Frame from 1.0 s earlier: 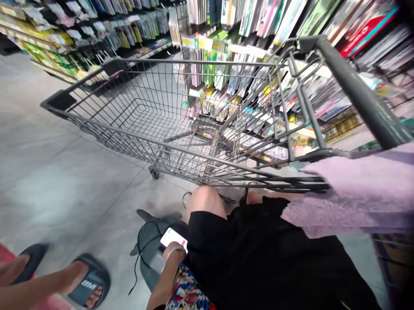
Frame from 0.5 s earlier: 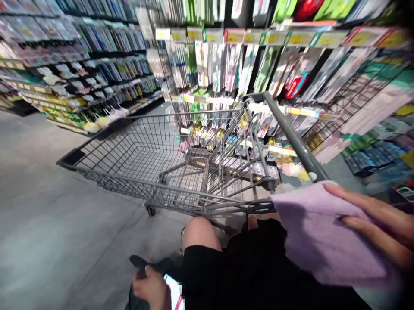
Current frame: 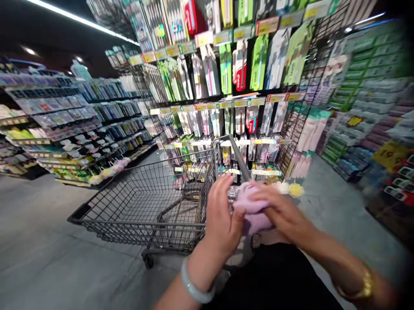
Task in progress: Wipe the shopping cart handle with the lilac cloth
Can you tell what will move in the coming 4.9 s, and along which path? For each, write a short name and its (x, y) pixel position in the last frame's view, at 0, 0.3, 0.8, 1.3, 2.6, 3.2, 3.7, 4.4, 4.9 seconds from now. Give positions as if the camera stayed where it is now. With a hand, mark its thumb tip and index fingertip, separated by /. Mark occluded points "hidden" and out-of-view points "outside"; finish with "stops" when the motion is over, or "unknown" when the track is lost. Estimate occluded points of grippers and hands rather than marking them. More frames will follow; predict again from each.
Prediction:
lilac cloth: (252, 209) (262, 199) (268, 210) (256, 182) (242, 187) (242, 212) (246, 212) (273, 197) (270, 205)
dark gray wire shopping cart: (169, 200) (170, 198) (173, 201) (177, 201) (179, 205) stops
left hand: (242, 210)/(232, 180) (263, 199)/(242, 174) (267, 216)/(240, 183) (271, 218)/(243, 185) (262, 240)/(241, 204) (263, 258)/(252, 259) (288, 264)/(275, 250) (291, 269)/(274, 248) (291, 268)/(277, 254)
right hand: (268, 215)/(255, 207) (261, 184)/(251, 185) (251, 188)/(246, 188) (252, 186)/(254, 194) (247, 189)/(245, 195) (242, 212)/(246, 216) (239, 200)/(245, 203) (251, 140)/(250, 149) unknown

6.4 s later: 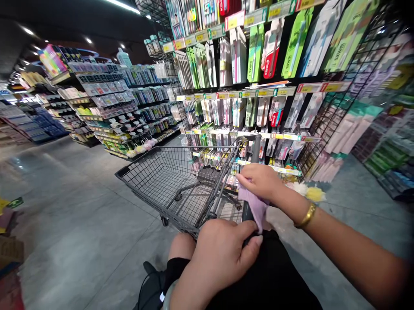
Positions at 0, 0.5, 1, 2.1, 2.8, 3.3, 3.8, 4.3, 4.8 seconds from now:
lilac cloth: (254, 201) (249, 213) (246, 204) (246, 211) (234, 208) (232, 212) (230, 216) (225, 215) (227, 210)
dark gray wire shopping cart: (191, 184) (190, 186) (192, 188) (192, 188) (194, 190) (170, 214) (173, 212) (177, 206) (179, 197)
left hand: (259, 240)/(256, 235) (257, 250)/(254, 244) (261, 235)/(258, 229) (247, 249)/(251, 235) (220, 269)/(230, 251) (218, 270)/(221, 246) (208, 279)/(214, 251) (169, 301)/(185, 268) (213, 255)/(191, 229)
right hand: (236, 178)/(244, 187) (258, 242)/(240, 215) (240, 205)/(243, 207) (234, 199)/(240, 203) (227, 194)/(231, 199) unknown

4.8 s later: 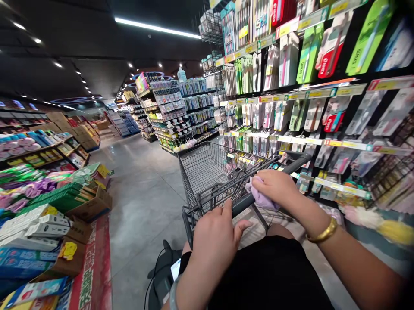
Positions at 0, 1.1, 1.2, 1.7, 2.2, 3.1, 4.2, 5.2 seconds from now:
lilac cloth: (260, 195) (231, 209) (216, 211) (226, 209) (232, 210) (219, 236) (269, 214) (271, 218)
dark gray wire shopping cart: (221, 175) (206, 178) (204, 178) (197, 180) (196, 181) (195, 185) (208, 194) (215, 189)
left hand: (245, 221)/(228, 200) (195, 219)/(183, 221) (189, 219)/(179, 220) (204, 202)/(204, 208) (198, 206)/(195, 216) (198, 214)/(201, 215) (210, 231)/(217, 230) (259, 244)/(252, 257)
right hand: (248, 183)/(254, 192) (228, 192)/(235, 200) (217, 196)/(223, 202) (220, 193)/(226, 199) (226, 192)/(231, 199) (210, 215)/(216, 219) (254, 202)/(260, 207) (254, 202)/(253, 205)

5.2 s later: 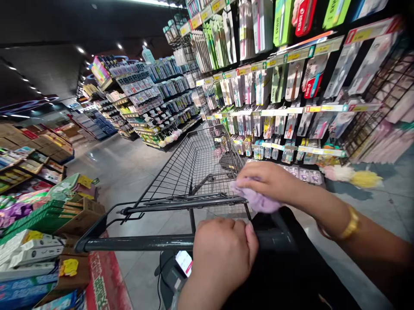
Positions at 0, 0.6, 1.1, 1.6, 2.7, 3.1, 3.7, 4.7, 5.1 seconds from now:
lilac cloth: (257, 197) (245, 195) (265, 247) (246, 232) (203, 212) (198, 209) (198, 190) (183, 211) (183, 204)
dark gray wire shopping cart: (195, 179) (189, 180) (197, 183) (197, 179) (180, 185) (174, 183) (169, 181) (169, 184) (172, 183)
left hand: (248, 226)/(243, 241) (241, 242)/(237, 257) (227, 252)/(221, 268) (197, 241)/(201, 251) (204, 237)/(200, 242) (184, 242)/(181, 243) (181, 221)/(173, 204) (156, 230)/(155, 233) (155, 226)/(151, 230)
right hand: (238, 184)/(239, 187) (236, 183)/(235, 186) (264, 240)/(256, 238) (245, 235)/(239, 231) (209, 215)/(205, 213) (198, 202)/(196, 202) (189, 184)/(192, 185) (176, 201)/(182, 202) (176, 196)/(183, 196)

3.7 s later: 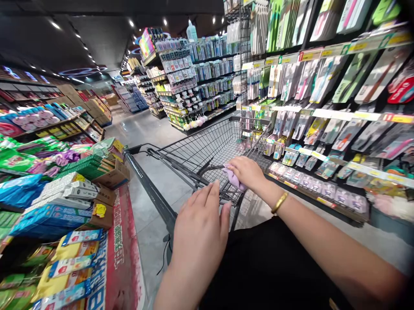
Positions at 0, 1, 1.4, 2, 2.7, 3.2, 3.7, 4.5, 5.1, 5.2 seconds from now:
lilac cloth: (233, 177) (216, 194) (216, 187) (220, 181) (229, 186) (243, 178) (253, 180) (222, 181) (233, 193) (232, 191)
dark gray wire shopping cart: (210, 159) (209, 163) (211, 162) (221, 162) (229, 164) (235, 162) (241, 166) stops
left hand: (225, 204)/(217, 184) (193, 204)/(190, 207) (192, 200)/(187, 203) (174, 195)/(171, 197) (215, 176)/(212, 183) (209, 177)/(208, 181) (214, 173)/(209, 181) (209, 175)/(205, 182) (210, 175)/(206, 187) (211, 175)/(206, 187)
right hand: (226, 168)/(227, 171) (212, 182)/(215, 184) (211, 177)/(216, 179) (215, 176)/(219, 179) (228, 171)/(232, 174) (239, 165)/(243, 170) (246, 165)/(250, 171) (210, 197)/(208, 198) (234, 197)/(234, 199) (237, 194)/(236, 197)

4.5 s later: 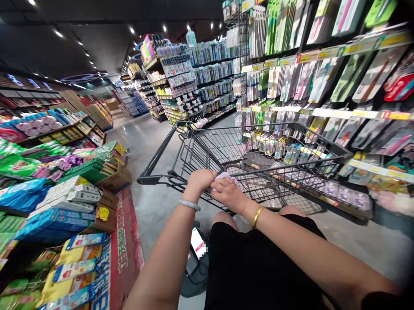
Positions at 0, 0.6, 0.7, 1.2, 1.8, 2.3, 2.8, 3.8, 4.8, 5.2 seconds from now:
lilac cloth: (226, 180) (237, 192) (237, 190) (250, 170) (260, 178) (274, 177) (283, 177) (302, 183) (305, 182) (309, 202)
left hand: (214, 175)/(210, 182) (215, 175)/(211, 186) (215, 175)/(211, 186) (225, 170)/(221, 177) (257, 166)/(252, 178) (253, 167)/(250, 180) (248, 168)/(242, 182) (283, 172)/(274, 179) (280, 175)/(273, 181) (276, 172)/(272, 180)
right hand: (216, 196)/(213, 197) (239, 196)/(238, 198) (241, 193)/(240, 196) (254, 173)/(248, 171) (263, 167)/(263, 168) (272, 164)/(273, 167) (282, 166)/(282, 169) (296, 177)/(296, 178) (301, 188)/(296, 177) (298, 206)/(286, 199)

